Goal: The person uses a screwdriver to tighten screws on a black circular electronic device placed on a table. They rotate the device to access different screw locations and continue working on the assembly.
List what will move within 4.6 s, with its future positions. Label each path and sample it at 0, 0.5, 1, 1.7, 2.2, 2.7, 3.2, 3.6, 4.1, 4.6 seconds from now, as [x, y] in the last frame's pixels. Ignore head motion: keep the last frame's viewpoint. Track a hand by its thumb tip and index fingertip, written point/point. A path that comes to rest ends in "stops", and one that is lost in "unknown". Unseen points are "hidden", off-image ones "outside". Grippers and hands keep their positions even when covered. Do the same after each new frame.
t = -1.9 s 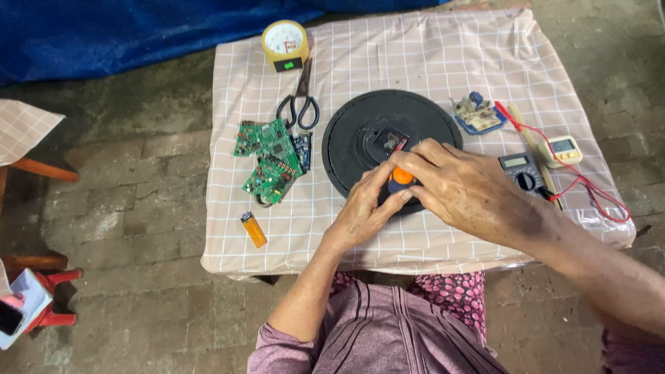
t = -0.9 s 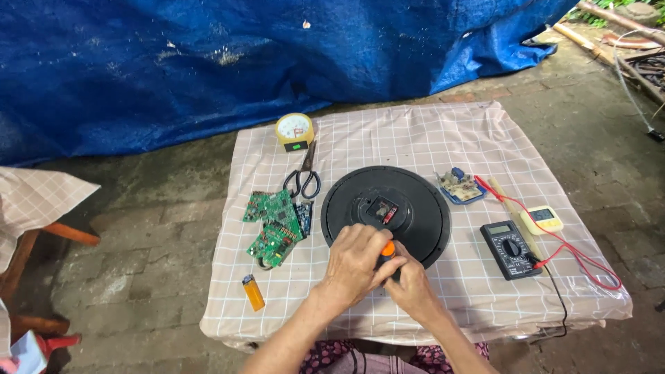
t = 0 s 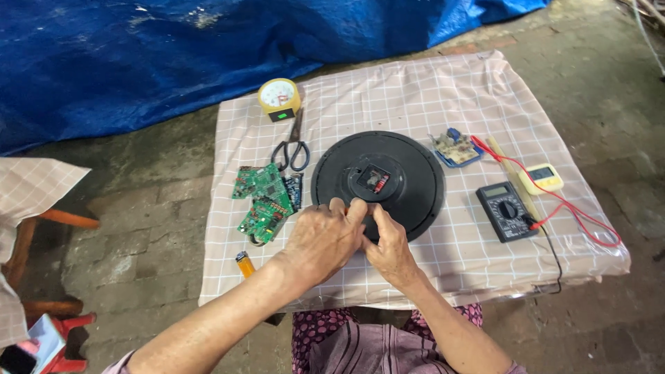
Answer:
left hand: [360, 226]/[350, 211] [380, 223]/[360, 213] [384, 226]/[372, 216] [379, 225]/[378, 221] [383, 225]/[379, 221] [382, 227]/[381, 222] [385, 225]/[382, 218] [391, 228]/[390, 221] [390, 228]/[386, 223] [388, 230]/[384, 222]
right hand: [350, 232]/[359, 213] [393, 208]/[386, 196] [355, 209]/[368, 198] [360, 217]/[360, 207] [359, 219]/[364, 214] [365, 216]/[366, 205] [371, 216]/[380, 203] [376, 217]/[394, 201] [377, 222]/[370, 204] [373, 218]/[388, 205]

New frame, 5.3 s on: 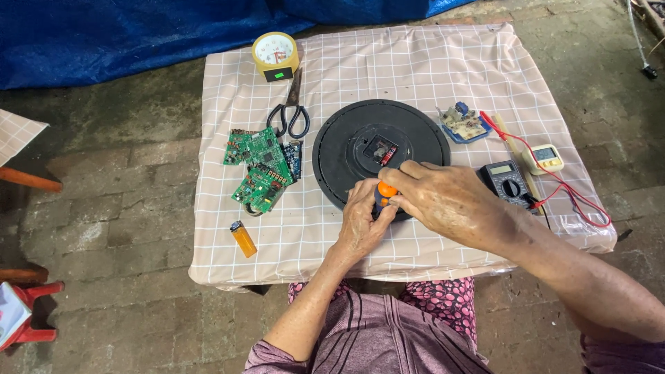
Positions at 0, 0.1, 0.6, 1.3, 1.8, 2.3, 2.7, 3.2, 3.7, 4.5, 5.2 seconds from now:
right hand: [392, 198]/[393, 182] [391, 198]/[401, 179] [391, 195]/[407, 179] [391, 198]/[396, 185] [393, 195]/[391, 185] [394, 197]/[391, 187] [402, 191]/[390, 178] [389, 190]/[388, 169] [386, 189]/[392, 158] [396, 194]/[386, 181] [389, 188]/[405, 174]

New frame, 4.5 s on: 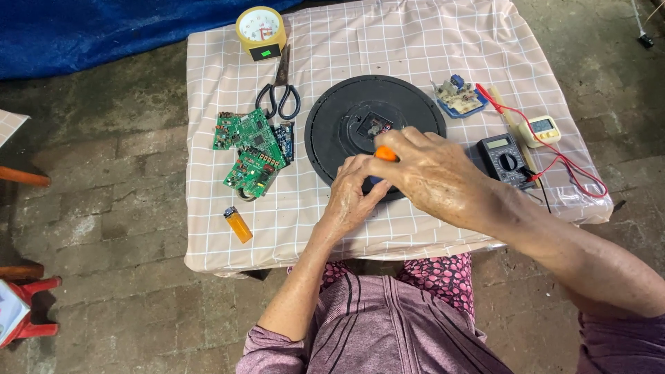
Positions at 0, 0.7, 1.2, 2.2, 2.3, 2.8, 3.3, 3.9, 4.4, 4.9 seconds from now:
right hand: [385, 176]/[375, 164] [378, 171]/[395, 155] [380, 171]/[394, 157] [377, 172]/[390, 159] [383, 171]/[387, 161] [384, 169]/[389, 157] [393, 174]/[385, 154] [385, 177]/[378, 161] stops

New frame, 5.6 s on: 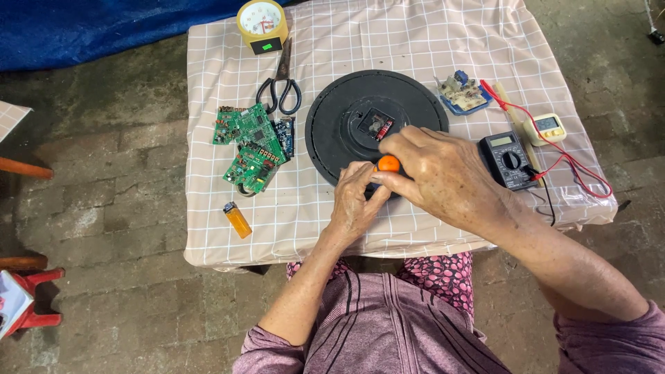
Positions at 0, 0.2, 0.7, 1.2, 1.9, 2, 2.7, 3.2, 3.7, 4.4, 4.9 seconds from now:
left hand: [389, 189]/[386, 178] [391, 186]/[390, 174] [397, 180]/[389, 181] [393, 184]/[390, 174] [397, 184]/[392, 172] [397, 182]/[394, 169] [388, 183]/[389, 166] [390, 185]/[388, 165] [396, 187]/[395, 170] [395, 187]/[392, 162] [391, 184]/[387, 155]
right hand: [383, 175]/[391, 156] [373, 164]/[403, 151] [376, 171]/[395, 162] [386, 166]/[395, 153] [401, 166]/[393, 166] [386, 166]/[396, 153] [385, 168]/[400, 158] [391, 168]/[402, 157] [387, 167]/[400, 160] [388, 172]/[384, 164] [390, 177]/[379, 163]

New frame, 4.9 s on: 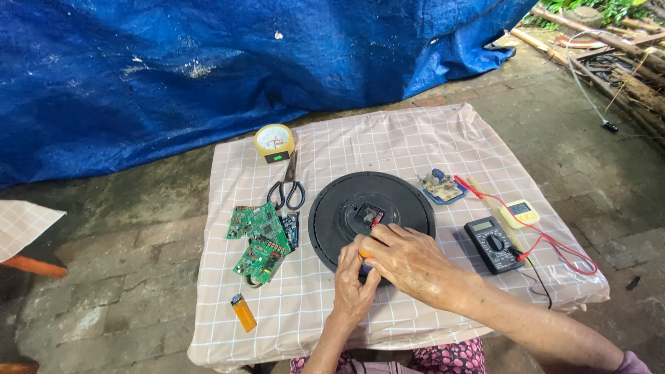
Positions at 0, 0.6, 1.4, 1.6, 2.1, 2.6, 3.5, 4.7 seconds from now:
left hand: [381, 269]/[374, 241] [382, 271]/[379, 246] [379, 265]/[375, 246] [382, 259]/[380, 252] [383, 259]/[382, 252] [387, 263]/[382, 257] [387, 262]/[385, 255] [384, 264]/[379, 254]
right hand: [378, 264]/[367, 252] [379, 261]/[370, 247] [370, 257]/[372, 251] [370, 260]/[370, 247] [372, 259]/[369, 248] [371, 258]/[373, 246] [377, 254]/[376, 242] [367, 245]/[377, 233]

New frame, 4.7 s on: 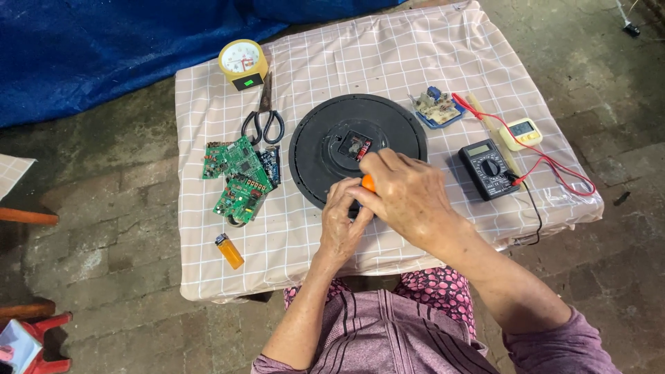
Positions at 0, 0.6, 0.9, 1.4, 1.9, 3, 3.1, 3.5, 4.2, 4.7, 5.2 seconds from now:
blue screwdriver with orange cap: [363, 194] [352, 195] [350, 199] [342, 199] [347, 198] [357, 184] [354, 186] [354, 180] [354, 186] [360, 179] [369, 181]
left hand: [375, 203]/[371, 193] [363, 199]/[366, 190] [365, 206]/[359, 192] [365, 202]/[354, 192] [365, 202]/[361, 187] [365, 193]/[366, 183] [368, 193]/[360, 188] [366, 192]/[355, 185] [369, 178]/[352, 188] [372, 185]/[358, 184] [380, 190]/[368, 182]
right hand: [356, 185]/[367, 171] [346, 198]/[350, 180] [350, 201]/[354, 179] [343, 198]/[352, 185] [344, 194]/[345, 180] [354, 180]/[354, 166] [354, 183]/[349, 173] [364, 177]/[344, 174] [349, 187]/[350, 157] [354, 174]/[350, 155] [359, 177]/[352, 164]

